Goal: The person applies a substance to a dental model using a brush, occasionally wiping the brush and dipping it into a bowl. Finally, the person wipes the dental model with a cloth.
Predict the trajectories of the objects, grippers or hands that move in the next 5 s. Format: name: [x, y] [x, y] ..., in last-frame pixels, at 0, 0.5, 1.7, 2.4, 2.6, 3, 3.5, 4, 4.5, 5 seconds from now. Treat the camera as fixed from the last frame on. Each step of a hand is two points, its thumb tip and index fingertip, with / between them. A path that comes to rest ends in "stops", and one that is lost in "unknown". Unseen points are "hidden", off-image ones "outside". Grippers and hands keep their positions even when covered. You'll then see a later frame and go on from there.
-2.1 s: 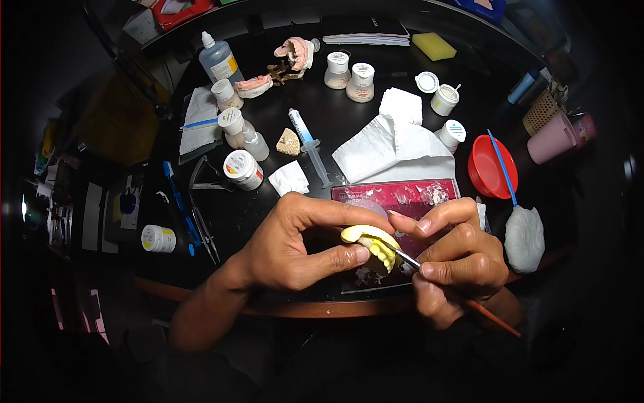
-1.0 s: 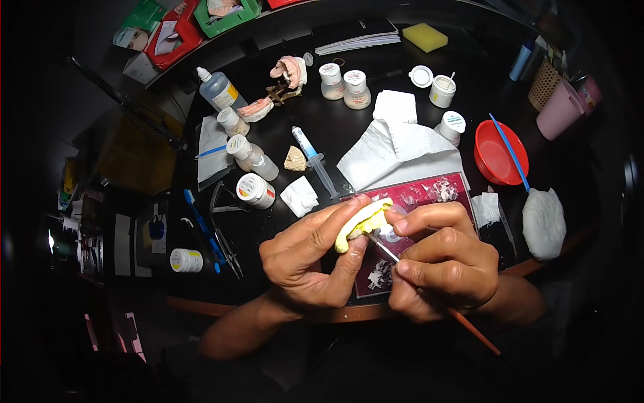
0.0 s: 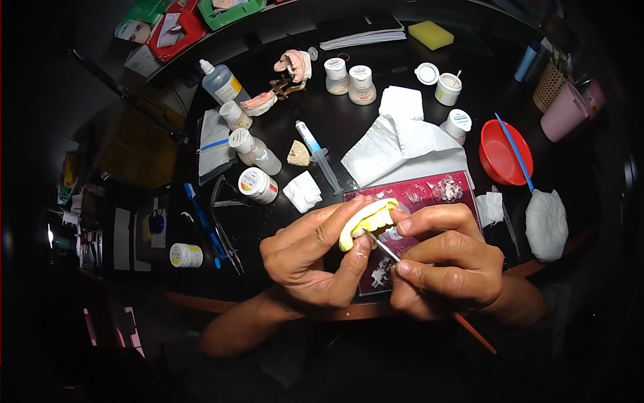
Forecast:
yellow dental model: [368, 221] hidden [368, 220] [328, 195] [274, 171] [254, 170] [277, 178] [340, 219] [349, 222] [345, 224]
thin brush with orange-brown handle: [430, 292] [430, 292] [430, 291] [521, 158] [500, 165] [510, 172] stops
small folded white tissue: hidden hidden hidden [308, 266] [308, 266] [308, 266] [312, 259] [358, 187] [358, 188] [358, 208]
right hand: [394, 270]/[401, 268] [394, 268]/[401, 266] [396, 267]/[400, 266] [503, 135]/[498, 123] [498, 142]/[489, 130] [451, 192]/[437, 171] [321, 262]/[324, 255] [370, 194]/[371, 186] [364, 202]/[356, 195] [366, 207]/[366, 197]

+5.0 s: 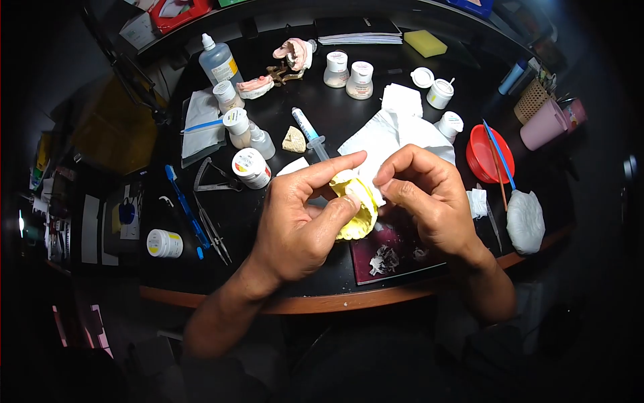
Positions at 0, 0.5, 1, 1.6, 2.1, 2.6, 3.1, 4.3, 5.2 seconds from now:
yellow dental model: [357, 206] [358, 206] [356, 208] [357, 208] [363, 207] [365, 204] [358, 201] [348, 195] [344, 197]
small folded white tissue: [372, 189] [368, 175] [361, 183] [359, 184] [374, 173] [386, 169] [368, 178] [374, 179] [375, 184]
left hand: [347, 203]/[360, 161] [352, 202]/[363, 153] [357, 201]/[362, 155] [357, 202]/[362, 157] [358, 202]/[367, 154] [361, 196]/[356, 164] [360, 195]/[355, 167] [352, 189]/[352, 168] [335, 185]/[356, 164]
right hand: [381, 188]/[380, 179] [380, 190]/[378, 174] [374, 203]/[371, 185] [373, 204]/[372, 188] [389, 190]/[383, 174] [398, 175]/[395, 161] [380, 188]/[382, 182] [386, 179]/[389, 171] [389, 185]/[389, 175]

